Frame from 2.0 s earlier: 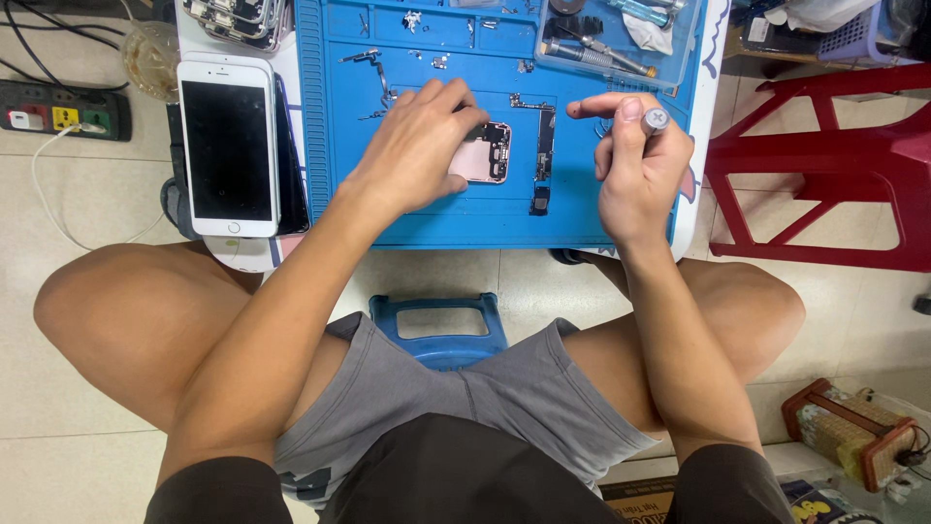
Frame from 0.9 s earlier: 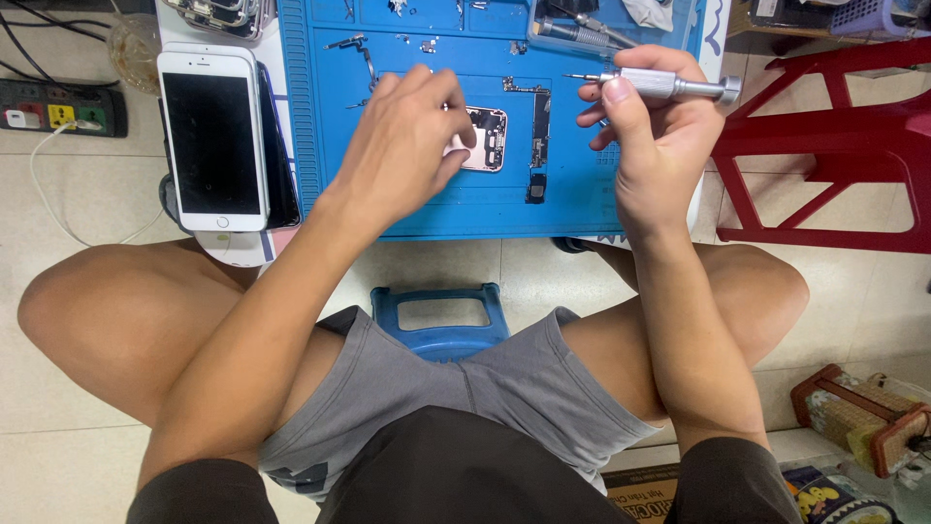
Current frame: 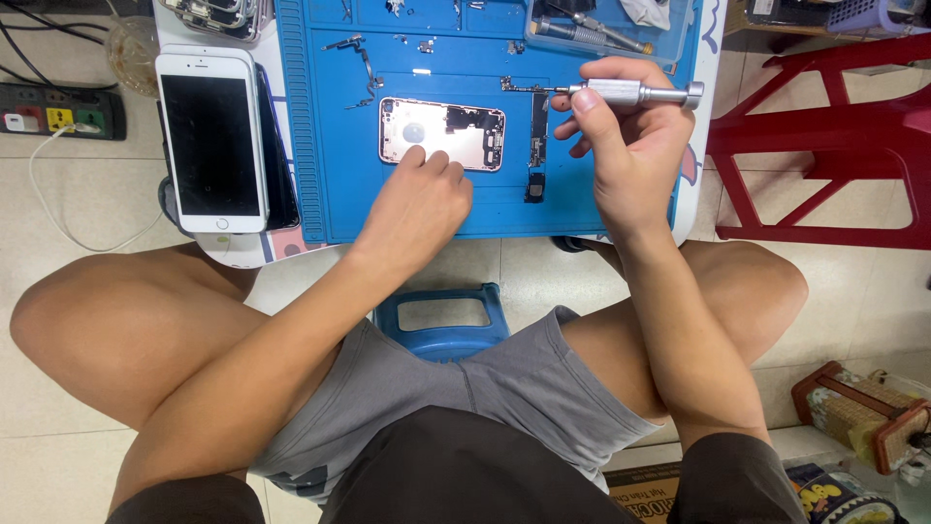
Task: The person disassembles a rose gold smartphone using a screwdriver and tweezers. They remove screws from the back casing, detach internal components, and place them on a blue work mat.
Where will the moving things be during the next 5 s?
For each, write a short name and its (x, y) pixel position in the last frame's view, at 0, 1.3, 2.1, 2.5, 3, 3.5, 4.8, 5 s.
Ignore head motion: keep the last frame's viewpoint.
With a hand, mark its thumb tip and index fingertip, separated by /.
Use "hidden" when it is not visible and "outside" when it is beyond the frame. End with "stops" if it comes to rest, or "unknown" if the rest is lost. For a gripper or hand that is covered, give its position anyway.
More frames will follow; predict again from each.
silver precision screwdriver: (620, 93) (616, 103) (593, 152) (596, 150) (594, 145) (584, 138) (548, 127) (542, 127)
left hand: (440, 192)/(440, 205) (450, 116)/(454, 147) (488, 125)/(518, 119) (485, 121)/(516, 125) (494, 127)/(521, 131) (492, 123)/(518, 126) (472, 163)/(484, 137) (474, 156)/(485, 140)
right hand: (582, 92)/(586, 74) (576, 103)/(582, 83) (545, 148)/(551, 133) (548, 145)/(551, 129) (550, 139)/(552, 127) (541, 134)/(545, 123) (522, 132)/(531, 125) (516, 132)/(524, 125)

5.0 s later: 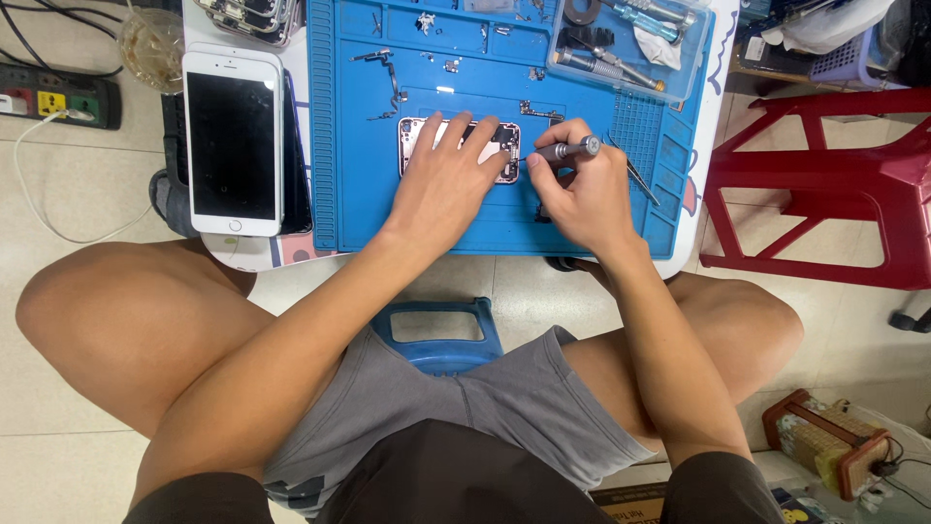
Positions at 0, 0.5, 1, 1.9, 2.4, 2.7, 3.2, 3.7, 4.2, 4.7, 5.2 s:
silver precision screwdriver: (560, 151) (556, 149) (554, 149) (549, 146) (545, 147) (543, 148) (546, 147) (543, 148) (547, 145) (562, 140) (612, 128)
left hand: (488, 173)/(501, 159) (488, 166)/(502, 159) (486, 166)/(501, 161) (477, 170)/(499, 156) (477, 169)/(495, 160) (477, 169)/(497, 159) (477, 169)/(500, 154) (480, 168)/(498, 155) (487, 171)/(499, 151) (487, 181)/(496, 143) (491, 182)/(499, 138)
right hand: (535, 154)/(542, 148) (532, 153)/(538, 146) (528, 154)/(536, 147) (526, 157)/(550, 109) (540, 133)/(529, 128) (543, 132)/(526, 118) (528, 128)/(530, 128) (536, 132)/(520, 133) (547, 128)/(534, 128) (540, 143)/(554, 116) (600, 115)/(631, 88)

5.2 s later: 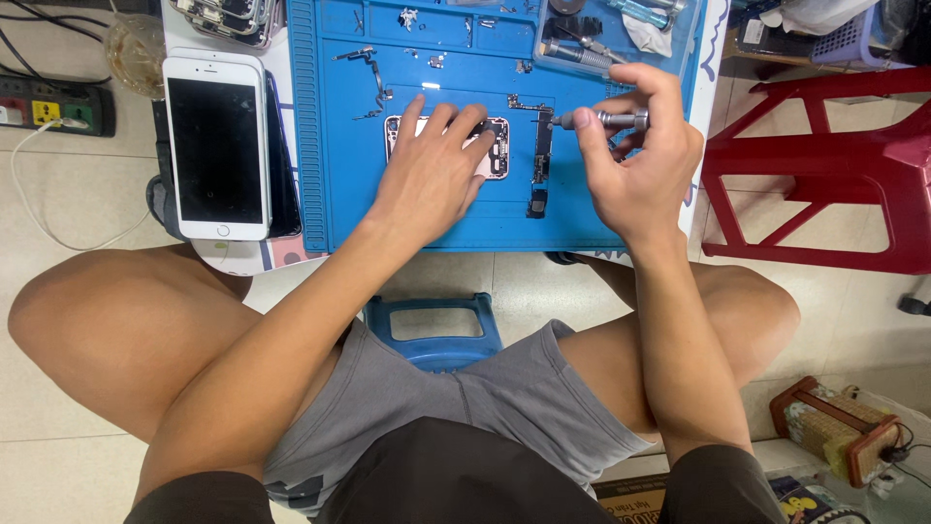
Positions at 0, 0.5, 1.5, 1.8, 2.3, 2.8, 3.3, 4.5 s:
silver precision screwdriver: (596, 119) (591, 116) (573, 122) (562, 120) (559, 117) (553, 113) (557, 114) (597, 105)
left hand: (481, 177)/(488, 133) (481, 178)/(495, 134) (487, 175)/(503, 121) stops
right hand: (584, 107)/(614, 78) (576, 105)/(600, 76) (559, 111)/(581, 84) (537, 115)/(554, 89) (536, 112)/(552, 89) (534, 109)/(547, 90) (535, 110)/(553, 89) (584, 83)/(610, 62)

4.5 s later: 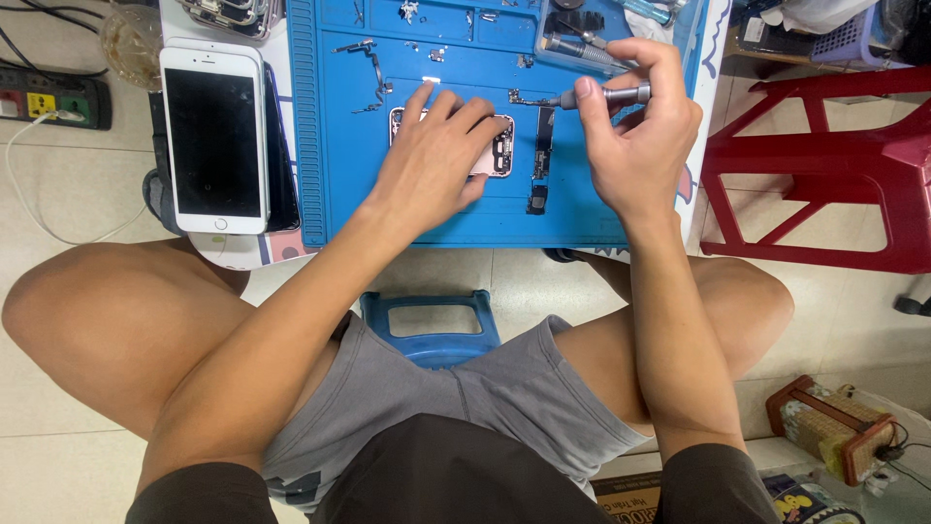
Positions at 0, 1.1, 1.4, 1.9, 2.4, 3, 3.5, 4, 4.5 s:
silver precision screwdriver: (599, 98) (580, 108) (591, 107) (628, 99) (611, 127) (597, 128) (600, 124) (579, 126) (520, 155)
left hand: (480, 173)/(504, 121) (447, 177)/(443, 193) (452, 175)/(451, 191) (511, 135)/(524, 134) (505, 125)/(517, 128) (501, 124)/(514, 124) (505, 125)/(519, 121) (434, 82)/(490, 82) (422, 82)/(503, 79)
right hand: (586, 75)/(613, 54) (548, 101)/(554, 108) (557, 96)/(562, 106) (610, 90)/(599, 89) (574, 125)/(575, 112) (559, 127)/(561, 115) (565, 122)/(565, 111) (548, 121)/(548, 113) (484, 157)/(489, 143)

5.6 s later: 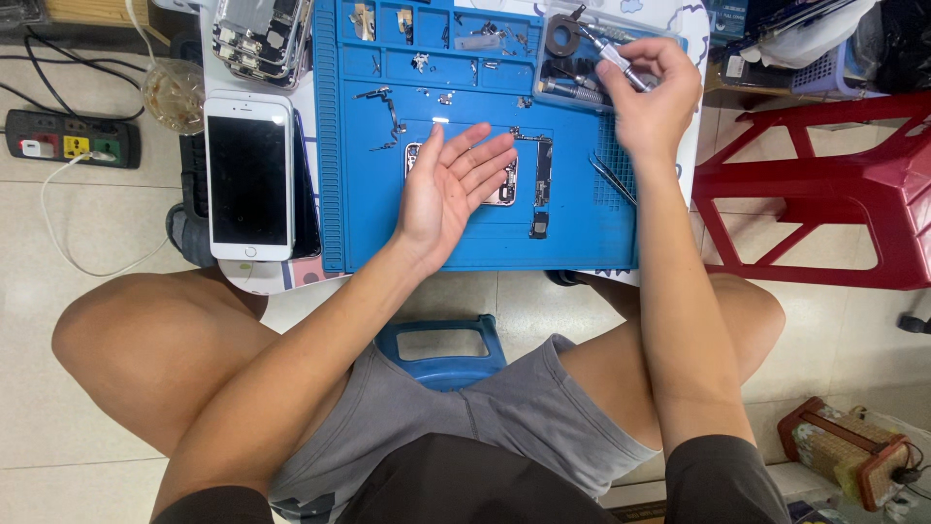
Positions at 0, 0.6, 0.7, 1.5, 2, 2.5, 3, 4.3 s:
silver precision screwdriver: (617, 61) (606, 79) stops
curved metal tweezers: (614, 178) (614, 178) (617, 182) (540, 205) (528, 218) (511, 225) (507, 225) (586, 193)
left hand: (436, 127)/(491, 125) (461, 128)/(509, 133) (461, 125)/(510, 130) (414, 118)/(487, 114) (414, 126)/(489, 112) (409, 124)/(488, 111) (413, 125)/(493, 115) (491, 215)/(500, 179)
right hand: (605, 63)/(620, 52) (607, 155)/(612, 150) (612, 184)/(618, 176) (514, 204)/(520, 189) (510, 210)/(513, 203) (493, 217)/(496, 211) (491, 218)/(492, 211) (568, 181)/(561, 178)

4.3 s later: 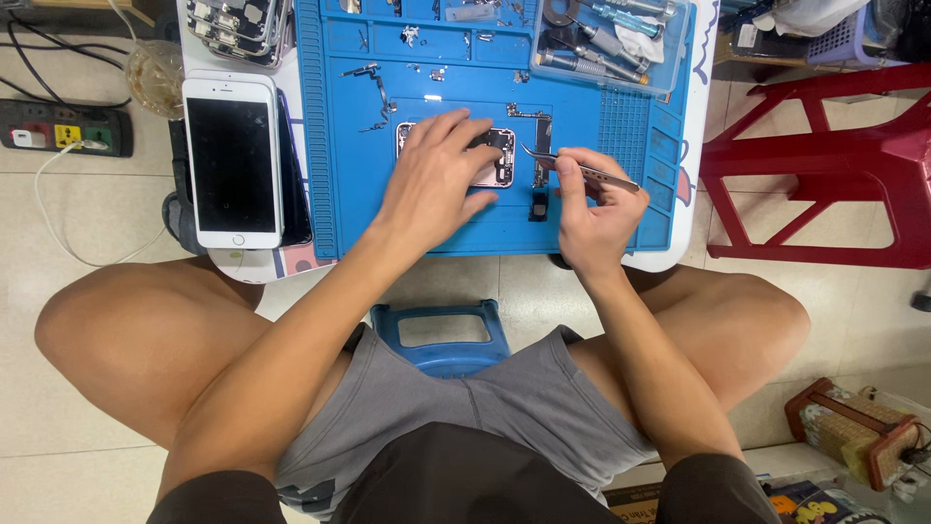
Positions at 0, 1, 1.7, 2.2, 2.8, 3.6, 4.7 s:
rose gold phone back casing: (455, 154) (471, 143) (468, 202) (467, 202) (465, 204) (465, 204) (481, 192)
curved metal tweezers: (585, 170) (594, 167) (564, 161) (560, 169) (555, 171) (549, 177) (632, 159)
left hand: (488, 196)/(497, 158) (508, 172)/(492, 123) (475, 154)/(477, 122) (467, 150)/(474, 126) (462, 151)/(471, 127) (473, 140)/(478, 124) (483, 138)/(482, 122)
right hand: (567, 159)/(560, 155) (573, 157)/(568, 148) (538, 151)/(532, 145) (535, 157)/(528, 151) (528, 161)/(522, 152) (518, 162)/(514, 157) (619, 155)/(616, 136)

